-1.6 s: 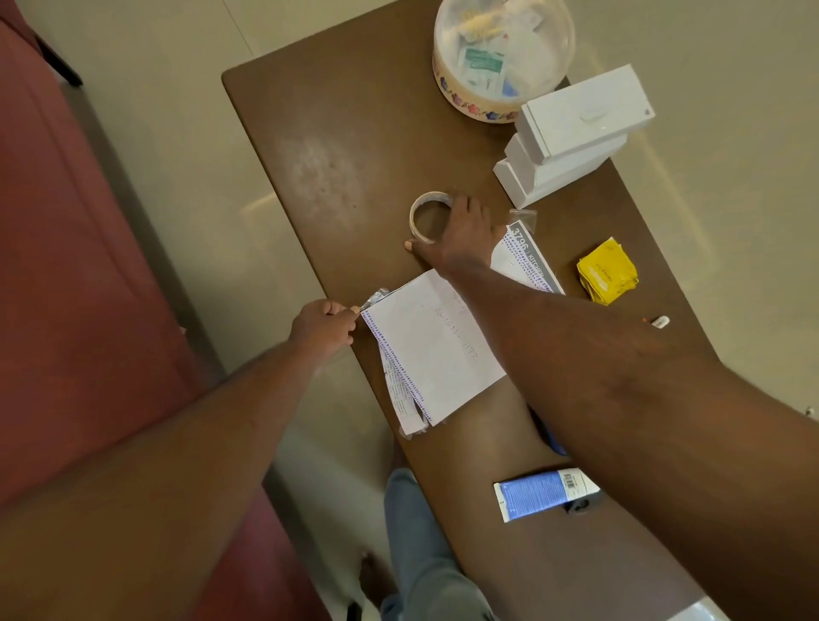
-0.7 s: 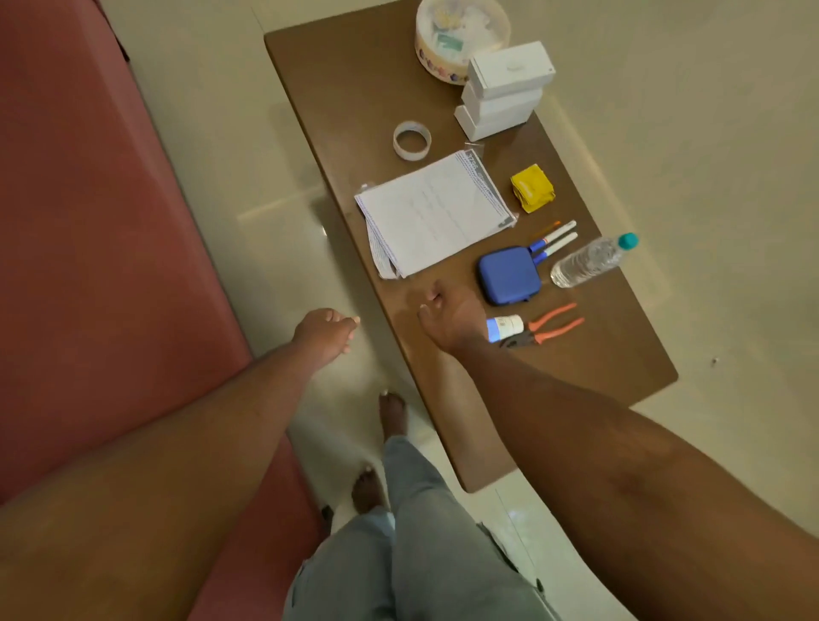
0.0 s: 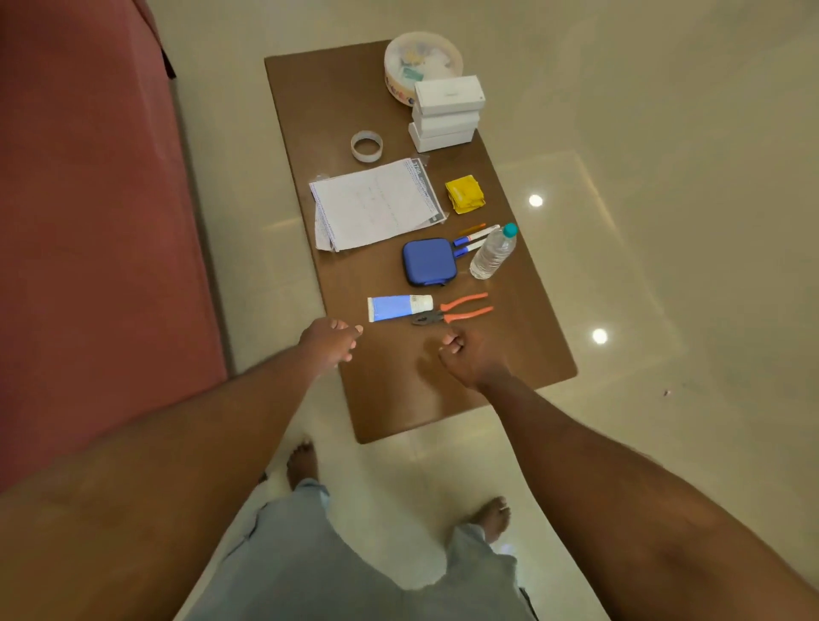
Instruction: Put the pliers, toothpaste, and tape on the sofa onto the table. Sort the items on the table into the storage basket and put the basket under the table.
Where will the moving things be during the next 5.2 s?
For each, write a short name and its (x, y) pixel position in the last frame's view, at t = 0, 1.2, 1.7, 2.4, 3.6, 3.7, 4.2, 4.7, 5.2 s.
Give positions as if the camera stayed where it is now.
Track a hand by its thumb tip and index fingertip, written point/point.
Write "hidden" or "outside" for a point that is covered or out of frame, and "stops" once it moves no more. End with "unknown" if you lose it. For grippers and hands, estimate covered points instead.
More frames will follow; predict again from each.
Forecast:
grey basket with purple handle: hidden hidden hidden hidden (496, 311) (496, 311) (495, 312) (513, 305) (538, 291)
left hand: (361, 324)/(353, 334) (583, 249)/(581, 260) (622, 217)/(631, 225) (613, 227)/(619, 234) (511, 323)/(504, 343) (508, 326)/(500, 340) (500, 331)/(498, 336) (526, 316)/(526, 321) (557, 304)/(569, 305)
right hand: (447, 353)/(449, 350) (646, 247)/(641, 243) (662, 176)/(655, 176) (621, 168)/(616, 167) (486, 293)/(482, 293) (488, 292)/(482, 294) (487, 294)/(480, 296) (514, 293)/(492, 291) (544, 278)/(531, 275)

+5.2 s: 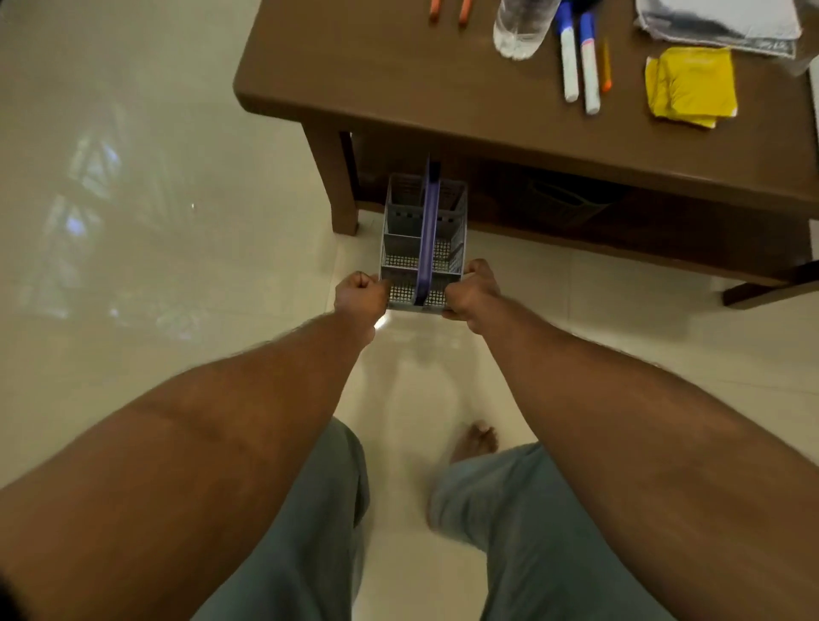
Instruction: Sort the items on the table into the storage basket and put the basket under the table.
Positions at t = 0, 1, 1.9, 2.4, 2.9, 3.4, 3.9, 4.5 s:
grey basket with purple handle: (424, 243) outside outside outside stops
orange-handled pliers: (449, 9) (449, 9) (449, 9) (449, 9) outside outside outside outside
left hand: (386, 286)/(373, 292) (290, 33)/outside outside outside outside outside outside outside
right hand: (443, 295)/(458, 272) (512, 97)/outside outside outside outside outside outside outside

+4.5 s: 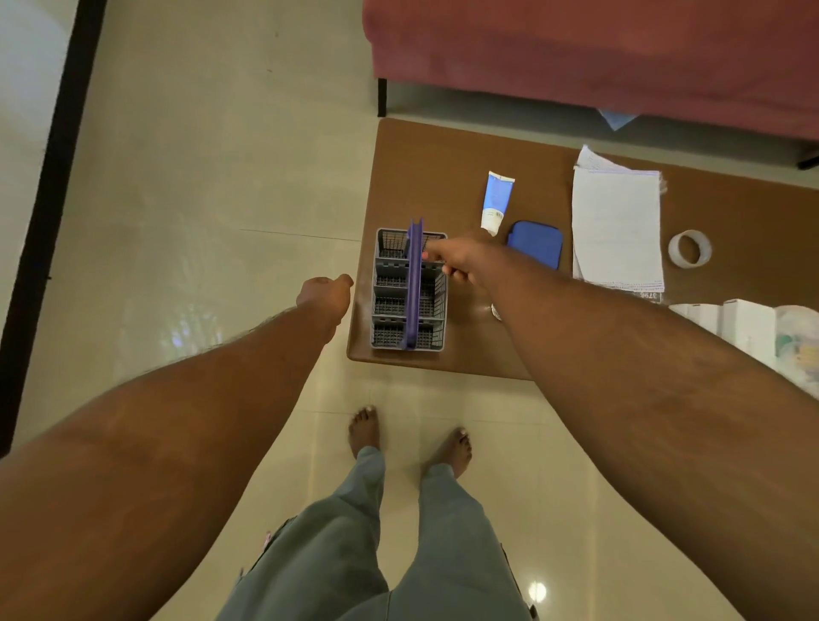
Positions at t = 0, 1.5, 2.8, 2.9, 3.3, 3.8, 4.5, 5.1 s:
roll of white tape: (690, 248) (690, 248) (673, 247) (672, 247) (682, 256) (602, 356) (442, 298) (433, 292)
left hand: (348, 278)/(348, 291) (461, 379)/(454, 394) unknown
right hand: (430, 253)/(431, 261) (540, 356)/(541, 364) unknown

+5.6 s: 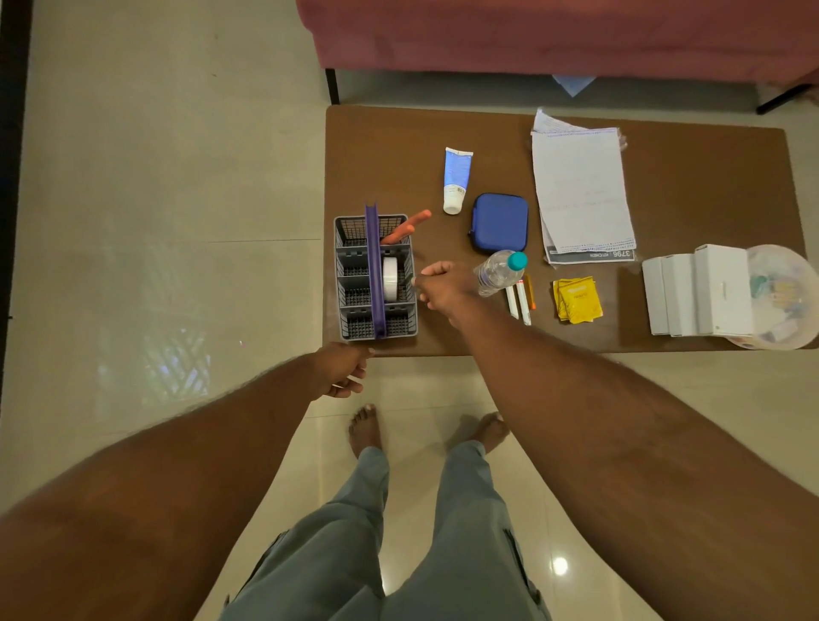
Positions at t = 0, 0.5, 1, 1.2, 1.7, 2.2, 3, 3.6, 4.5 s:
white marker with blue cap: (523, 302) (523, 302) (523, 302) (523, 302) (521, 295) (537, 314) (412, 313) (404, 314) (404, 314)
white marker with blue cap: (512, 301) (512, 301) (512, 301) (512, 301) (512, 301) (512, 301) (512, 301) (512, 301) (520, 322)
left hand: (370, 357)/(368, 366) (428, 364)/(424, 375) (483, 339)/(478, 349) (503, 320)/(498, 330) (502, 311)/(499, 321) (489, 328)/(484, 338) (397, 359)/(391, 372) (441, 354)/(435, 367) (473, 343)/(469, 355)
right hand: (419, 280)/(423, 280) (490, 317)/(491, 320) (537, 302)/(539, 298) (536, 295)/(538, 292) (519, 286)/(529, 279) (530, 305)/(550, 312) (408, 324)/(416, 315) (511, 316)/(518, 308) (515, 334)/(523, 342)

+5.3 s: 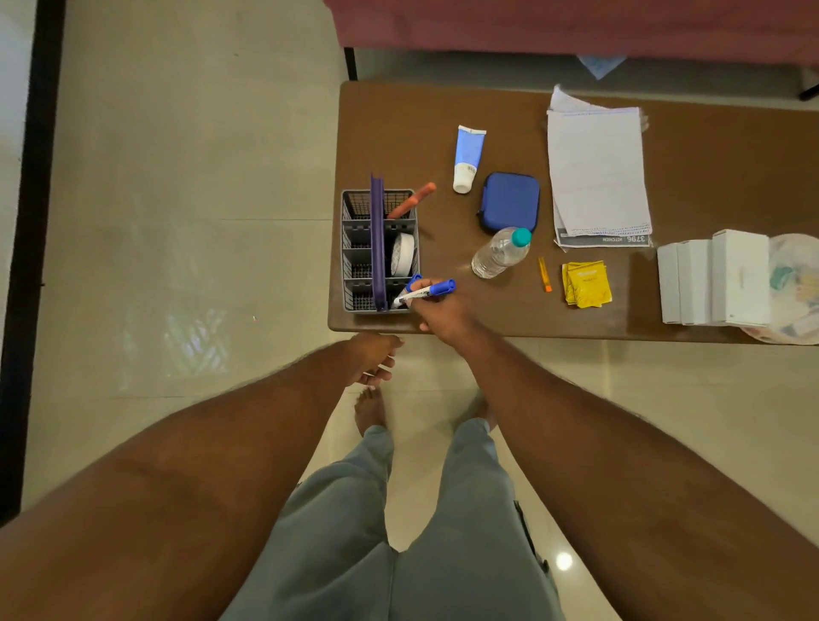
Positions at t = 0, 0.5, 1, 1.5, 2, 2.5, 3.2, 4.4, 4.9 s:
small orange pen: (544, 274) (544, 274) (544, 274) (545, 272) (526, 296) (454, 322) (405, 292) (398, 297) (398, 297)
blue and white toothpaste tube: (467, 157) (467, 157) (467, 157) (467, 157) (467, 157) (467, 157) (467, 157) (467, 157) (454, 144)
left hand: (404, 340)/(395, 355) (426, 341)/(419, 356) (489, 313)/(484, 324) (492, 300)/(488, 311) (476, 313)/(472, 324) (406, 329)/(402, 341) (373, 324)/(372, 335) (320, 242)/(327, 266) (318, 239)/(318, 259)
right hand: (408, 299)/(410, 293) (465, 315)/(472, 309) (549, 286)/(555, 281) (545, 282)/(554, 279) (539, 287)/(539, 301) (462, 320)/(466, 332) (401, 295)/(414, 295) (448, 226)/(445, 230) unknown

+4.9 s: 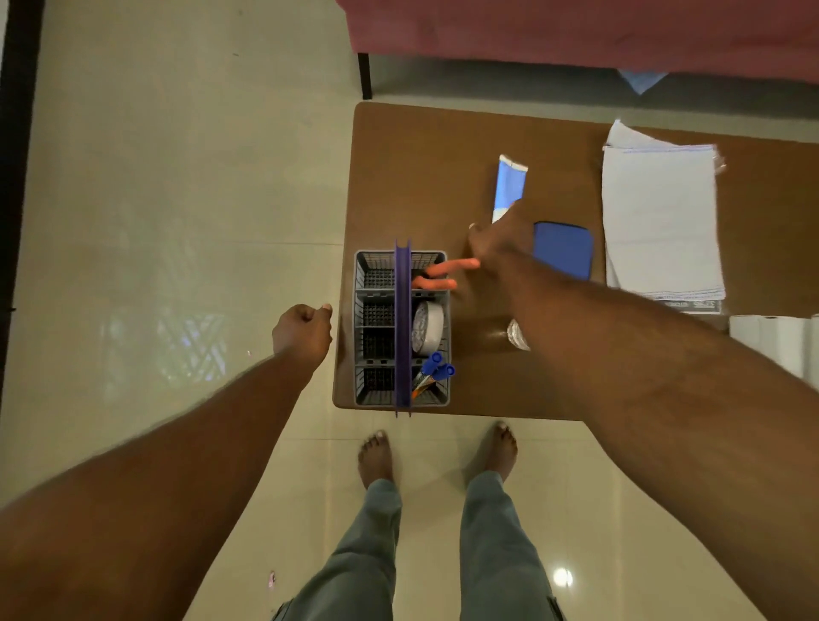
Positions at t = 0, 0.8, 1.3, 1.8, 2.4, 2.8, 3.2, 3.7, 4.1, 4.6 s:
roll of white tape: (427, 327) (427, 327) (427, 327) (427, 327) (427, 327) (427, 327) (427, 327) (427, 327) (445, 369) (511, 517)
grey basket with purple handle: (402, 328) (402, 328) (402, 328) (402, 328) (402, 328) (402, 328) (402, 328) (403, 325) (416, 363) (483, 514)
orange-handled pliers: (438, 275) (438, 275) (438, 275) (438, 275) (438, 275) (438, 275) (438, 275) (438, 275) (470, 317) (538, 483)
white marker with blue cap: (426, 369) (426, 369) (426, 369) (426, 369) (426, 369) (426, 369) (426, 369) (426, 369) (441, 399) (510, 548)
white marker with blue cap: (436, 375) (436, 375) (436, 375) (436, 375) (436, 375) (436, 375) (436, 375) (436, 375) (447, 413) (514, 559)
small orange pen: (420, 388) (420, 388) (420, 388) (420, 388) (420, 388) (420, 388) (420, 388) (420, 388) (432, 432) (506, 582)
blue and white toothpaste tube: (493, 187) (467, 160) (400, 235) (376, 369) (381, 380) (371, 372) (375, 386) (375, 386) (387, 418) (461, 578)
left hand: (324, 303)/(322, 326) (309, 308)/(309, 332) (285, 376)/(283, 396) (297, 475)/(293, 490) (279, 437)/(273, 451) (288, 417)/(285, 428) (313, 388)/(308, 402) (365, 334)/(349, 342) (367, 372)/(362, 377) (439, 540)/(435, 545)

